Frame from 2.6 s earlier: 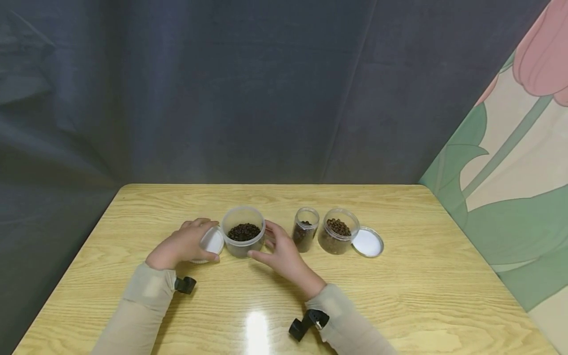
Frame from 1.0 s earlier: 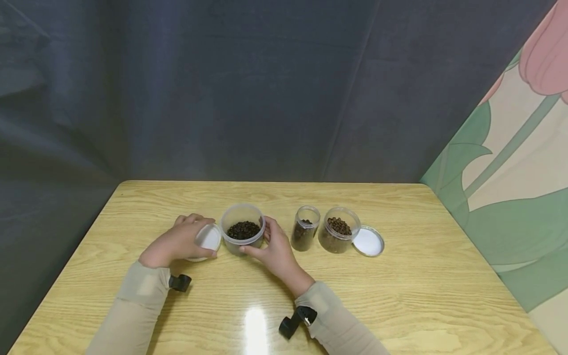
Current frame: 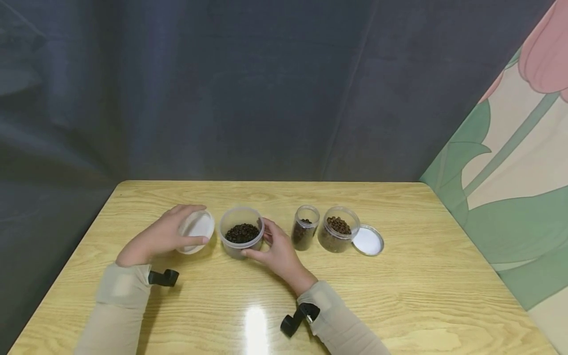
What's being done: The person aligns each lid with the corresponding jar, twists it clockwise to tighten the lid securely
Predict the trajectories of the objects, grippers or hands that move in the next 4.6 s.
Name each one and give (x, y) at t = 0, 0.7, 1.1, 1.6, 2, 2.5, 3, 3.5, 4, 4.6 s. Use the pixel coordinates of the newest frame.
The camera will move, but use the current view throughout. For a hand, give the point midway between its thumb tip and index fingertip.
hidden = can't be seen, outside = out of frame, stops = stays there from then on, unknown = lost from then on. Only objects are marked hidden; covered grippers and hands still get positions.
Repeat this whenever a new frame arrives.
large white lid: (195, 232) (199, 218) (205, 214) (209, 212) (216, 214) (219, 218) (224, 219) (228, 221) (233, 224) (238, 228)
wide translucent jar of dark beans: (241, 234) (238, 238) (238, 238) (238, 237) (239, 237) (240, 239) (240, 240) (240, 242) stops
left hand: (213, 223) (209, 209) (211, 205) (215, 203) (219, 209) (219, 217) (220, 224) (225, 228) (230, 230) (234, 233)

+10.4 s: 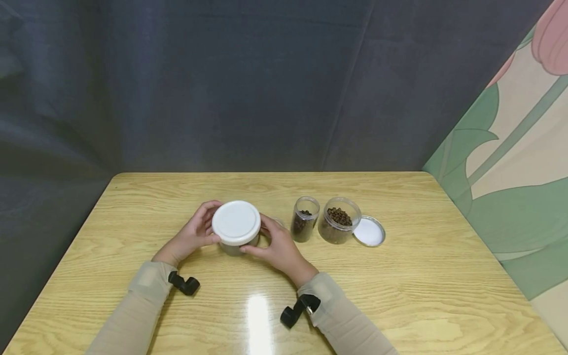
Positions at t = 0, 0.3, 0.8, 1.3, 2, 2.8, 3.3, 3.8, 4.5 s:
large white lid: (236, 221) (236, 221) (236, 221) (236, 220) (236, 222) (235, 222) (235, 222) (233, 216) (229, 210)
wide translucent jar of dark beans: (239, 239) (239, 239) (239, 239) (239, 238) (239, 239) (238, 240) (238, 240) (236, 235) (232, 228)
left hand: (230, 219) (231, 216) (229, 219) (230, 219) (230, 220) (232, 221) (232, 221) (229, 215) (223, 209)
right hand: (253, 232) (253, 232) (253, 231) (253, 231) (252, 232) (252, 233) (252, 232) (248, 226) (245, 218)

